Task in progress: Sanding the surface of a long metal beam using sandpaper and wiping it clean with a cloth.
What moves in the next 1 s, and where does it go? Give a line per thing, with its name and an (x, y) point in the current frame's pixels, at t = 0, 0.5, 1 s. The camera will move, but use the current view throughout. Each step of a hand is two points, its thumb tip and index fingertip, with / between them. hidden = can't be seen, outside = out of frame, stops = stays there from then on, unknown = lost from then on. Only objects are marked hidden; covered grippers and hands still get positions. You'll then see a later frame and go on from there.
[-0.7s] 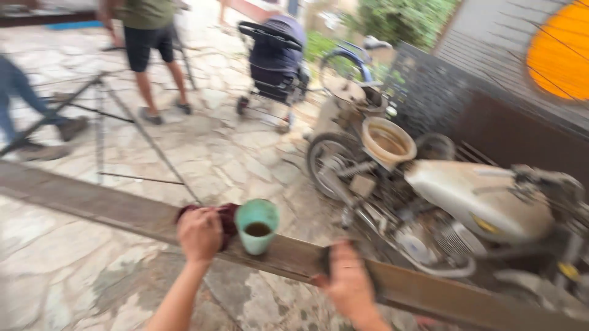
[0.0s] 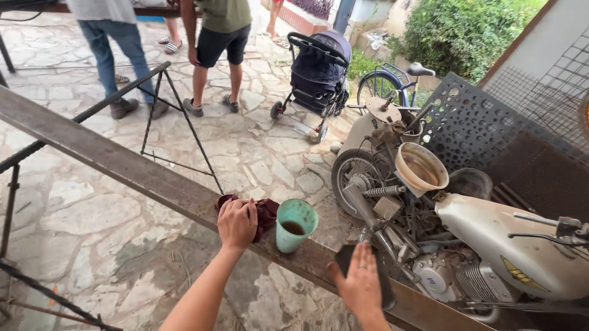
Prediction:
dark sandpaper sheet: (364, 276) (395, 299) (372, 279)
right hand: (331, 271)/(362, 248) (355, 282)/(383, 263) (341, 272)/(371, 254)

